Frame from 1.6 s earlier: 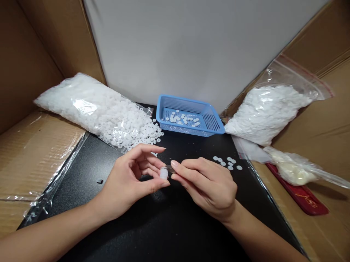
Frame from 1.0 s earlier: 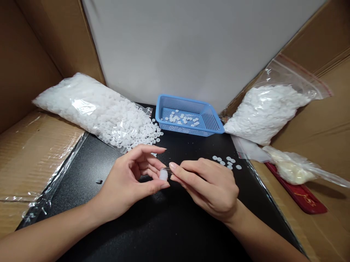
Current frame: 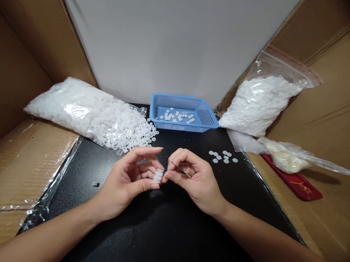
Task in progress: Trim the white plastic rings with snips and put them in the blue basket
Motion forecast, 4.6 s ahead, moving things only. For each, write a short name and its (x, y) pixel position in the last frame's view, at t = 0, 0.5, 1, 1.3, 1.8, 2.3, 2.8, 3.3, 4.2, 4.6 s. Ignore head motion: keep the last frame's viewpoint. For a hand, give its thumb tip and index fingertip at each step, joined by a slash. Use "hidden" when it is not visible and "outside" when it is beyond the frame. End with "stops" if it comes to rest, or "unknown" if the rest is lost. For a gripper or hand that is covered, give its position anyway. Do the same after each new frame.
metal thread snips: (181, 170) (179, 170) (166, 173) (165, 176) (165, 178) (164, 182) (163, 181) (166, 174) (172, 180) (171, 173)
left hand: (162, 187)/(160, 152) (164, 185)/(163, 154) (159, 181)/(161, 154) (159, 181)/(163, 153) (157, 180)/(164, 151) (156, 184)/(165, 152) (157, 181)/(160, 138) (159, 183)/(157, 134) (159, 179)/(161, 145) (164, 179)/(164, 171)
right hand: (164, 173)/(173, 171) (166, 171)/(167, 167) (174, 176)/(166, 171) (176, 179)/(167, 175) (179, 181)/(167, 176) (177, 185)/(166, 179) (175, 185)/(164, 179) (172, 176)/(165, 171) (151, 190)/(166, 175) (156, 179)/(164, 174)

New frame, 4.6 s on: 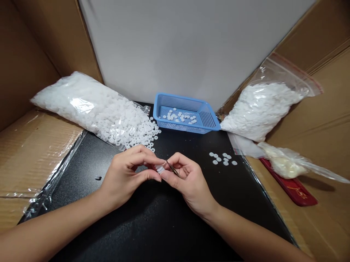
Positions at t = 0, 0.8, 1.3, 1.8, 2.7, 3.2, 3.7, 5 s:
metal thread snips: (173, 170) (220, 159) (217, 149) (174, 163) (167, 148) (186, 148) stops
left hand: (167, 174)/(167, 167) (165, 177)/(165, 155) (163, 168)/(164, 154) (162, 161)/(163, 148) (144, 162)/(148, 158) (149, 164)/(144, 156) (142, 152)/(139, 154) (137, 137)/(130, 136)
right hand: (158, 174)/(166, 171) (217, 160)/(219, 160) (204, 148)/(202, 158) (160, 161)/(155, 159) (156, 149)/(157, 146) (159, 153)/(157, 148) (155, 151)/(155, 154) (139, 155)/(138, 156)

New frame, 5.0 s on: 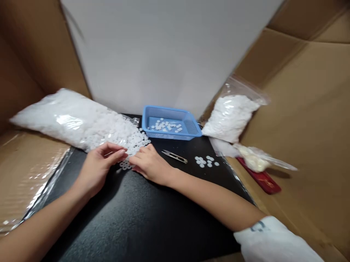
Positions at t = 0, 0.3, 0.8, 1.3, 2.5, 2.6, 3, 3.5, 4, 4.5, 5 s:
tall stack of white plastic rings: hidden (147, 156) (145, 167) (141, 170) (142, 163) (141, 166) (140, 168) (138, 168) (139, 169) (139, 170) (141, 169)
left hand: (131, 151)/(124, 150) (142, 162)/(134, 162) (148, 169)/(146, 164) (146, 166)/(147, 155) (143, 163)/(143, 155) (144, 163)/(144, 155) (143, 162)/(144, 155) (140, 159)/(143, 153) (143, 165)/(140, 152) (143, 163)/(143, 158) (145, 166)/(146, 157)
right hand: (133, 168)/(133, 169) (141, 160)/(145, 156) (141, 169)/(146, 166) (144, 171)/(139, 167) (145, 166)/(146, 163) (144, 169)/(143, 166) (141, 170)/(142, 169) (140, 169)/(140, 170) (142, 173)/(141, 165) (143, 175)/(140, 161) (145, 174)/(143, 158)

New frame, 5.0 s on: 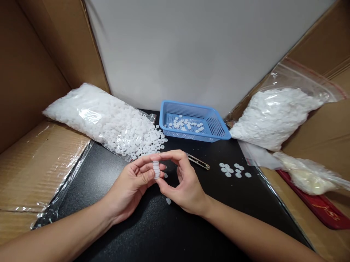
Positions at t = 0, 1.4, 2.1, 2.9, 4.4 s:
tall stack of white plastic rings: (156, 170) (158, 176) (157, 178) (157, 176) (157, 173)
left hand: (161, 168)/(162, 157) (158, 168)/(163, 158) (159, 172)/(159, 162) (161, 172)/(160, 162) (160, 169)/(159, 167)
right hand: (160, 175)/(159, 159) (157, 183)/(166, 161) (157, 185)/(163, 164) (155, 184)/(160, 167) (213, 153)/(213, 158)

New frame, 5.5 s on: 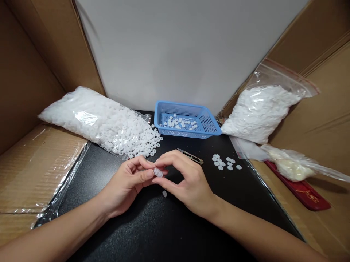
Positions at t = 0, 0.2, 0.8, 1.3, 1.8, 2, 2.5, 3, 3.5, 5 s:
metal thread snips: (190, 156) (190, 156) (188, 155) (180, 156) (177, 173) (176, 174) (176, 174) (179, 176) (184, 154) (195, 160)
tall stack of white plastic rings: (158, 172) (157, 176) (156, 172) (157, 169) (157, 170) (157, 172) (158, 173) (158, 175) (156, 171) (164, 178)
left hand: (159, 171)/(150, 172) (158, 176)/(153, 161) (159, 173)/(155, 167) (162, 173)/(155, 168) (162, 172)/(154, 170) (164, 173)/(155, 171) (165, 175)/(156, 174) (165, 175)/(156, 174) (161, 175)/(156, 152) (165, 185)/(159, 148)
right hand: (153, 176)/(155, 168) (156, 177)/(152, 174) (185, 158)/(183, 153) (183, 160)/(172, 144) (173, 176)/(162, 163) (172, 177)/(160, 165) (172, 177)/(160, 165) (174, 177)/(160, 166) (184, 154)/(179, 147) (169, 171)/(168, 171)

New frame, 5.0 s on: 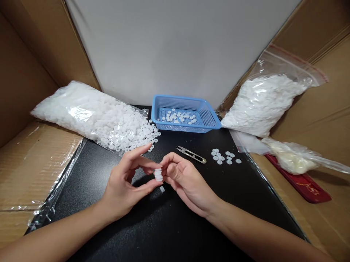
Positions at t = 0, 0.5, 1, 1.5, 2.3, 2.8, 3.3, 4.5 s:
single white plastic ring: (162, 188) (162, 188) (162, 188) (162, 188) hidden hidden (158, 167) (150, 172)
left hand: (160, 181)/(153, 144) (157, 180)/(151, 144) (157, 177)/(153, 143) (158, 174)/(157, 144) (136, 149)/(143, 147) (137, 160)/(141, 163) (142, 168)/(151, 163) (154, 175)/(153, 147)
right hand: (163, 167)/(164, 167) (161, 168)/(161, 165) (159, 170)/(160, 165) (158, 156)/(161, 153) (160, 190)/(160, 189) (156, 168)/(153, 172) (160, 162)/(159, 166) (150, 172)/(152, 172)

